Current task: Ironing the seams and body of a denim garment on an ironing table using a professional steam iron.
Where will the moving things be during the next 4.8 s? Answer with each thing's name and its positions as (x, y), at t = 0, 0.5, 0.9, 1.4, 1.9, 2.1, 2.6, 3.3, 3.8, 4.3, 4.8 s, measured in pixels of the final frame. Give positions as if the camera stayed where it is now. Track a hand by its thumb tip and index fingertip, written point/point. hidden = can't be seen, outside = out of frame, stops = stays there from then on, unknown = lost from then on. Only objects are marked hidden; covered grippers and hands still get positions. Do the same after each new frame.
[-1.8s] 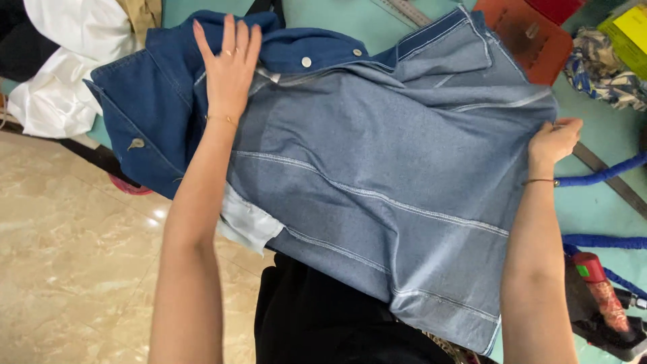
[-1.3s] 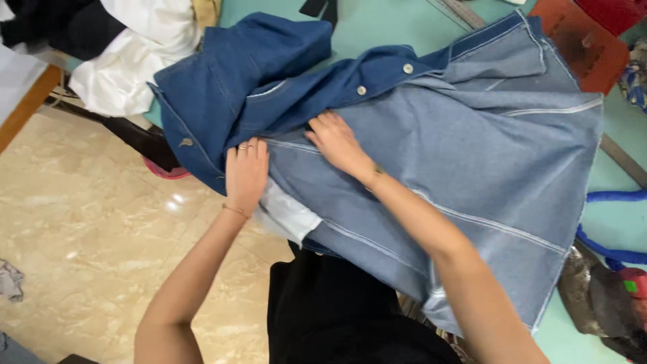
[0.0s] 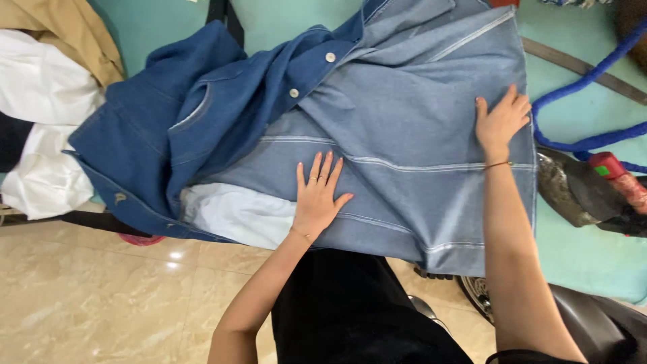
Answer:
blue denim garment: (323, 136) (340, 139) (330, 137) (303, 139) (316, 147) stops
steam iron with red handle: (598, 192) (598, 192) (598, 192) (598, 192) (598, 192) (598, 192) (598, 192) (598, 198) (493, 207) (365, 183) (300, 192)
left hand: (351, 194)/(336, 159) (365, 195)/(349, 157) (395, 233)/(387, 195) (244, 144)/(233, 123) (255, 149)/(235, 125) (286, 168)/(281, 138) (334, 174)/(314, 141) (380, 232)/(362, 204) (363, 248)/(348, 219) (340, 256)/(337, 237) (202, 190)/(190, 174)
right hand: (477, 101)/(506, 86) (527, 94)/(533, 94) (402, 152)/(407, 128) (350, 200)/(365, 176) (333, 185)/(347, 161) (293, 169)/(293, 144) (411, 184)/(425, 152) (593, 182)/(620, 180) (483, 193)/(496, 162) (341, 176)/(364, 164) (273, 185)/(299, 173)

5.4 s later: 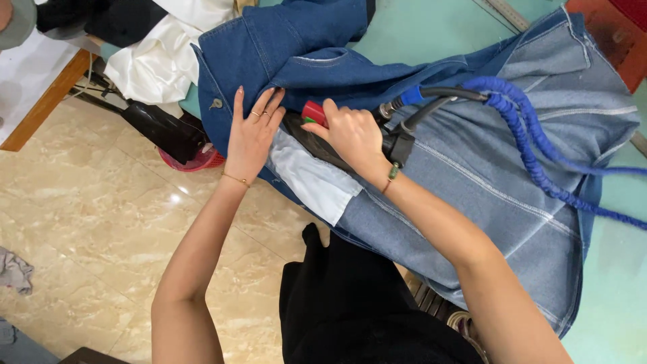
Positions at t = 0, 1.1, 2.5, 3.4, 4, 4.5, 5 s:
steam iron with red handle: (337, 134) (427, 164) (389, 170) (392, 181) (386, 186) (399, 191) (363, 170)
left hand: (271, 127)/(277, 106) (350, 221)/(344, 202) (394, 258)/(406, 252) (279, 172)/(268, 164) (299, 153)/(290, 142) (284, 165)/(291, 147) (282, 169)/(274, 145)
right hand: (304, 126)/(334, 119) (400, 154)/(430, 152) (364, 158)/(397, 155) (363, 175)/(396, 174) (359, 179)/(389, 176) (369, 186)/(399, 182) (329, 165)/(360, 159)

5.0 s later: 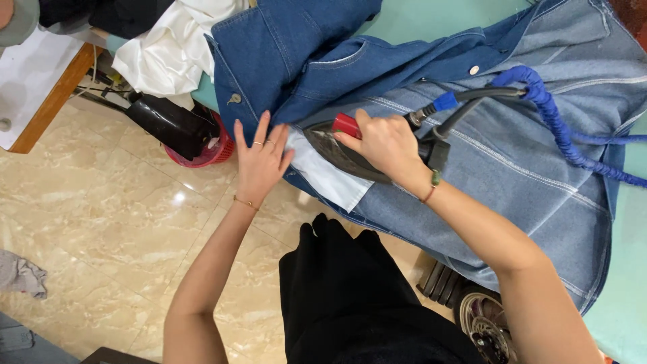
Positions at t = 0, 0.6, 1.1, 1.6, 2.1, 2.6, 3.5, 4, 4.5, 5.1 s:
blue denim garment: (420, 121) (420, 121) (420, 121) (420, 121) (420, 121) (420, 121) (420, 121) (405, 114) (415, 116) (396, 116)
steam iron with red handle: (369, 145) (348, 131) (403, 155) (388, 137) (440, 173) (495, 248) outside outside stops
left hand: (290, 149)/(282, 125) (270, 134)/(272, 111) (336, 198)/(337, 180) (333, 197)/(335, 195) (326, 197)/(331, 192) (365, 201)/(366, 189) (426, 202)/(424, 178) (431, 161)/(421, 129) (401, 118)/(396, 101) (367, 84)/(372, 50)
right hand: (334, 137)/(365, 130) (313, 124)/(344, 113) (370, 146)/(399, 140) (352, 131)/(383, 125) (400, 173)/(431, 164) (458, 232)/(483, 226) outside outside (643, 143)/outside (451, 141)/(459, 112)

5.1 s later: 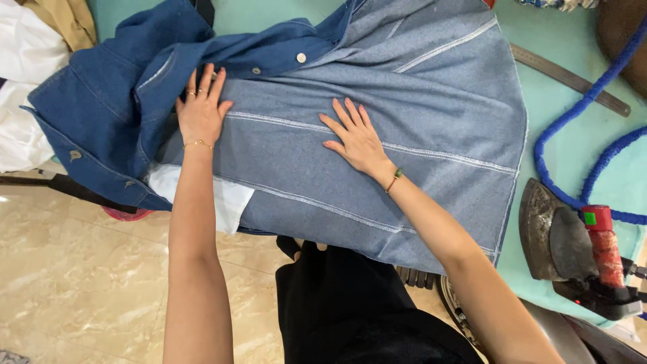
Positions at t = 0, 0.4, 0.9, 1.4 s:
steam iron with red handle: (581, 246) (581, 246) (586, 249) (444, 215)
left hand: (234, 106)/(225, 72) (290, 143)/(271, 113) (350, 222)/(341, 190) (326, 235)/(314, 210)
right hand: (324, 145)/(322, 115) (475, 172)/(501, 143) (576, 232)/(598, 237) (435, 199)/(451, 176)

